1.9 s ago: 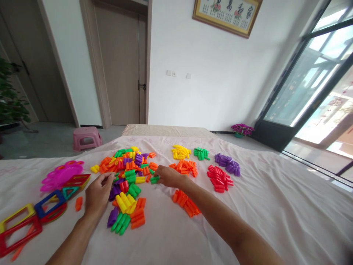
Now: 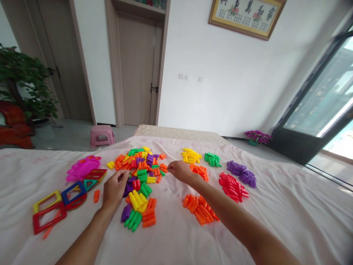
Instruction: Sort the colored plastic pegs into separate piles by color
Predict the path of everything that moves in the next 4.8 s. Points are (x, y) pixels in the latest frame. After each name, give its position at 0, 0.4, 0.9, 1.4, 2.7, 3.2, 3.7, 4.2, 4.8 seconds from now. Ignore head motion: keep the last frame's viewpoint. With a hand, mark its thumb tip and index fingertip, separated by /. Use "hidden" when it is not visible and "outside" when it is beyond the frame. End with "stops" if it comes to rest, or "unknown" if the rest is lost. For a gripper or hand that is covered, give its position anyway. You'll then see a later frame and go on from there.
green peg block: (162, 173) (162, 169) (211, 159) hidden hidden hidden hidden hidden hidden
orange peg block: (164, 170) (164, 170) (164, 170) (164, 170) (163, 170) (170, 168) (208, 177) (204, 180) (203, 179)
right hand: (171, 170)/(168, 170) (164, 173)/(165, 173) (210, 159)/(211, 160) (223, 164)/(222, 164) (164, 168)/(162, 167) (172, 169)/(169, 163) (206, 170)/(207, 170) (205, 181)/(206, 179) (206, 181)/(207, 179)

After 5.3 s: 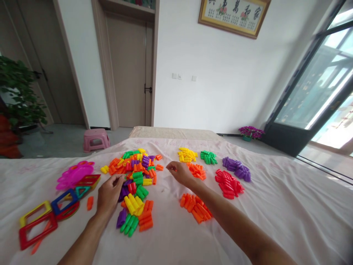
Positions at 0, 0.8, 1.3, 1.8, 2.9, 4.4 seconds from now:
orange peg block: (159, 168) (165, 163) (192, 170) (202, 179) (201, 173) hidden
orange peg block: (159, 157) (159, 157) (159, 157) (159, 157) (159, 157) (163, 167)
right hand: (172, 170)/(167, 169) (166, 167)/(164, 166) (190, 173)/(189, 171) (203, 179)/(201, 177) (203, 174)/(200, 172) (165, 169)/(163, 165)

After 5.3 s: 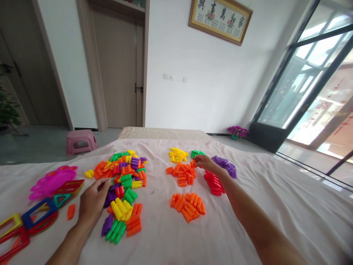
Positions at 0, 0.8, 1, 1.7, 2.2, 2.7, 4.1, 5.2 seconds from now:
orange peg block: (137, 209) (137, 209) (137, 209) (138, 210) (163, 177) (193, 172) hidden hidden
orange triple peg block: (133, 227) (133, 227) (133, 227) (133, 227) (133, 227) (133, 227) (141, 214) (193, 177)

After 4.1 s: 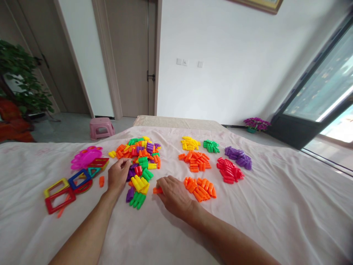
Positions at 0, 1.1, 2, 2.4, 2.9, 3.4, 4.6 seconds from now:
orange triple peg block: (158, 191) (205, 164) hidden hidden hidden hidden hidden
yellow peg block: (144, 185) (144, 185) (144, 185) (148, 187) (153, 183) (167, 168) (195, 142)
yellow peg block: (137, 183) (137, 183) (137, 183) (141, 185) (145, 180) (144, 169) (144, 162)
left hand: (131, 161)/(131, 162) (131, 161)/(131, 162) (139, 184)/(139, 180) (144, 187)/(146, 181) (148, 182)/(149, 178) (148, 170)/(145, 173) (142, 164)/(144, 163)
right hand: (158, 195)/(158, 191) (206, 165)/(208, 162) (162, 185)/(159, 180) (152, 190)/(150, 184) (155, 189)/(152, 179) (171, 171)/(168, 167) (200, 143)/(196, 140)

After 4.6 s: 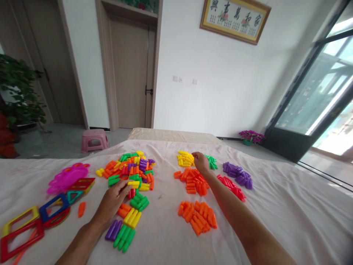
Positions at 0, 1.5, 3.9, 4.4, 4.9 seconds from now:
yellow peg block: (133, 184) (190, 158) hidden hidden hidden
heap of mixed colored pegs: (131, 179) (131, 179) (136, 189) (140, 190) (132, 203)
left hand: (131, 185)/(133, 183) (117, 178)/(120, 181) unknown
right hand: (195, 159)/(192, 155) (197, 158)/(192, 155) (156, 183)/(156, 176) stops

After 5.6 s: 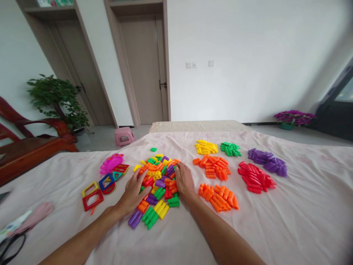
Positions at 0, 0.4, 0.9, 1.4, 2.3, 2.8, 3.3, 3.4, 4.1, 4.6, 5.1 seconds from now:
orange peg block: hidden hidden hidden (177, 180) (212, 158) (214, 162) hidden hidden hidden hidden hidden
yellow peg block: hidden hidden hidden hidden (184, 176) (184, 176) (184, 176) (184, 176) (195, 159) (203, 148) (204, 149)
left hand: (148, 186)/(147, 171) (150, 236)/(150, 192) (158, 181)/(156, 171) (140, 171)/(141, 169) (140, 169)/(141, 171) (138, 168)/(141, 168) (144, 169)/(146, 165) (144, 168)/(146, 165) stops
right hand: (178, 168)/(175, 164) (178, 168)/(175, 164) (182, 167)/(179, 162) (176, 183)/(175, 175) (211, 159)/(213, 157) (214, 164)/(210, 161) (196, 168)/(193, 166) (188, 172)/(189, 171) (197, 159)/(197, 155) (205, 147)/(205, 147) (206, 146)/(205, 146)

